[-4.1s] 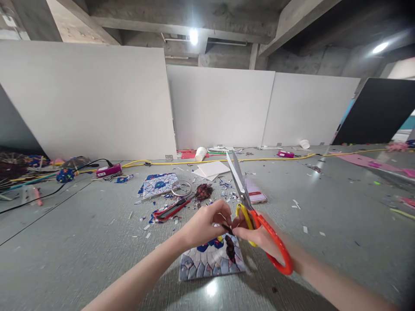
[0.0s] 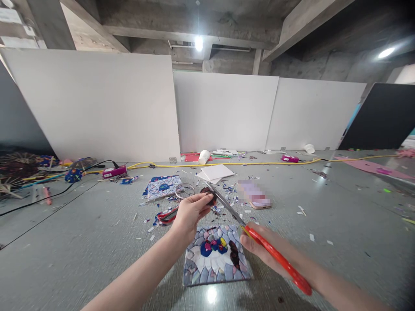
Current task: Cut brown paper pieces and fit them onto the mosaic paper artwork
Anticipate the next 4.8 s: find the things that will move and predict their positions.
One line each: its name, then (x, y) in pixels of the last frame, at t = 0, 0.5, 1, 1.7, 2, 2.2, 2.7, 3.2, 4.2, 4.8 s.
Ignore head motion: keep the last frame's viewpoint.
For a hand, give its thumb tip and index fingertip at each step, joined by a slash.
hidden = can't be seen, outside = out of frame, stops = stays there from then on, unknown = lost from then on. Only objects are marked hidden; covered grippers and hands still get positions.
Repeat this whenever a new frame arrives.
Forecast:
large scissors with red and yellow handles: (247, 227) (247, 228) (248, 227) (248, 228) (248, 228) (248, 228) (248, 228) (249, 229) (250, 220) (254, 218)
small dark brown paper piece: (212, 199) (212, 199) (212, 199) (209, 199) (208, 200) (206, 200) (205, 199) (204, 200) (210, 209) (219, 224)
left hand: (214, 195)/(212, 196) (215, 196)/(213, 198) (214, 196)/(212, 197) (211, 197)/(210, 199) (210, 196)/(207, 199) (210, 195)/(206, 197) (208, 195)/(205, 196) (207, 196)/(207, 197) (214, 207)/(212, 207) (225, 221)/(221, 225)
right hand: (239, 240)/(253, 247) (238, 236)/(253, 248) (238, 235)/(256, 250) (239, 234)/(259, 251) (239, 236)/(261, 251) (239, 235)/(261, 251) (238, 234)/(263, 250) (239, 237)/(264, 250) (248, 224)/(258, 235) (253, 223)/(260, 226)

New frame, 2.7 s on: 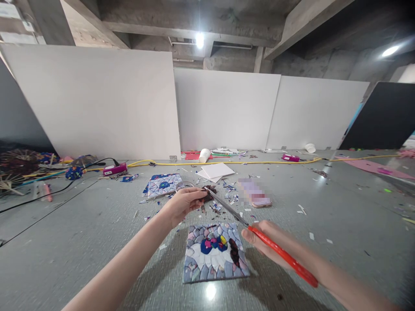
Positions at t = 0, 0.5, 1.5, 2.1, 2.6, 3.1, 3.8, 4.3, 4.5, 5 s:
large scissors with red and yellow handles: (248, 226) (249, 227) (250, 218) (254, 216) stops
small dark brown paper piece: (206, 197) (205, 198) (210, 206) (219, 221) (223, 236) (224, 234) (227, 230) (225, 228) (224, 229) (227, 235)
mosaic artwork with blue, yellow and brown motif: (215, 252) (215, 252) (215, 252) (215, 252) (215, 252) (215, 252) (220, 248) (215, 236) stops
left hand: (208, 192)/(206, 194) (207, 194)/(207, 195) (214, 205)/(213, 204) (225, 219)/(221, 223) (226, 232)/(223, 236) (225, 237)/(224, 232) (233, 277)/(226, 236) (219, 243)/(220, 222) (222, 249)/(222, 226) (221, 248)/(226, 227)
right hand: (238, 232)/(263, 248) (239, 235)/(264, 247) (248, 222)/(258, 234) (253, 222)/(260, 224) (226, 235)/(225, 239) (228, 234)/(229, 236) (231, 226)/(232, 230) (228, 226)/(228, 229) (228, 228)/(227, 232) (230, 230)/(228, 237)

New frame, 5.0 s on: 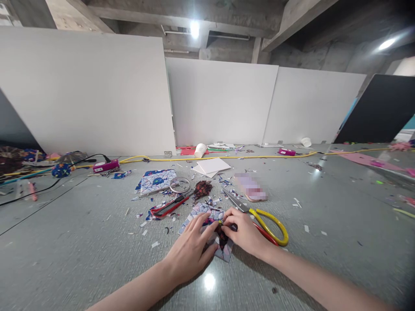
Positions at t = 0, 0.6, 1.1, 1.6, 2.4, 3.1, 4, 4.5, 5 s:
left hand: (215, 245)/(221, 223) (216, 246)/(227, 238) (216, 247)/(228, 238) (216, 247)/(229, 237) (216, 246)/(225, 236) (218, 247)/(227, 237) (217, 247)/(221, 237) (217, 248)/(220, 240) (217, 248)/(219, 240)

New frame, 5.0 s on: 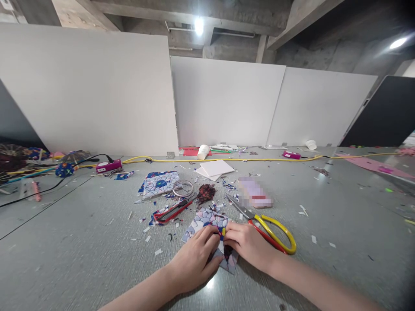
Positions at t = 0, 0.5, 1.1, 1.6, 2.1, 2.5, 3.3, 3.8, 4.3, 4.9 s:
right hand: (225, 240)/(226, 248) (224, 240)/(224, 243) (225, 238)/(225, 244) (224, 241)/(224, 245) (225, 237)/(225, 244) (228, 245)/(227, 250) (231, 253)/(231, 256) (230, 238)/(226, 244) (228, 241)/(231, 244) (229, 240)/(227, 247)

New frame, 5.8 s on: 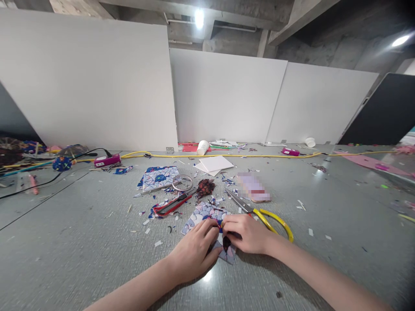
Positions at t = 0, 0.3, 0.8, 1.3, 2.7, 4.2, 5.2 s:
left hand: (221, 248)/(222, 240) (221, 248)/(224, 239) (221, 247)/(224, 240) (221, 247)/(225, 241) (220, 248)/(227, 244) (225, 235)/(223, 238) (186, 204)/(182, 211)
right hand: (228, 234)/(225, 239) (227, 235)/(225, 240) (227, 237)/(225, 238) (227, 228)/(222, 233) (230, 232)/(224, 238) (233, 226)/(228, 227) (233, 220)/(229, 222)

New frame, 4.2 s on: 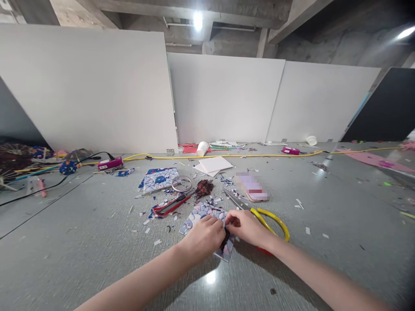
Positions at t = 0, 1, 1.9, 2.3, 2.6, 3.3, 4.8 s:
small dark brown paper piece: (226, 230) (227, 229) (221, 222) (216, 225) (219, 224) (223, 232) (226, 229)
left hand: (222, 234)/(220, 237) (184, 205)/(181, 211) (213, 236)/(214, 218) (215, 224)/(214, 227) (217, 220)/(214, 230) (216, 231)/(213, 241) (225, 269)/(231, 233)
right hand: (230, 225)/(225, 227) (230, 220)/(226, 222) (224, 217)/(221, 217) (221, 221)/(219, 222) (225, 218)/(225, 222) (229, 225)/(227, 230) (229, 219)/(226, 222)

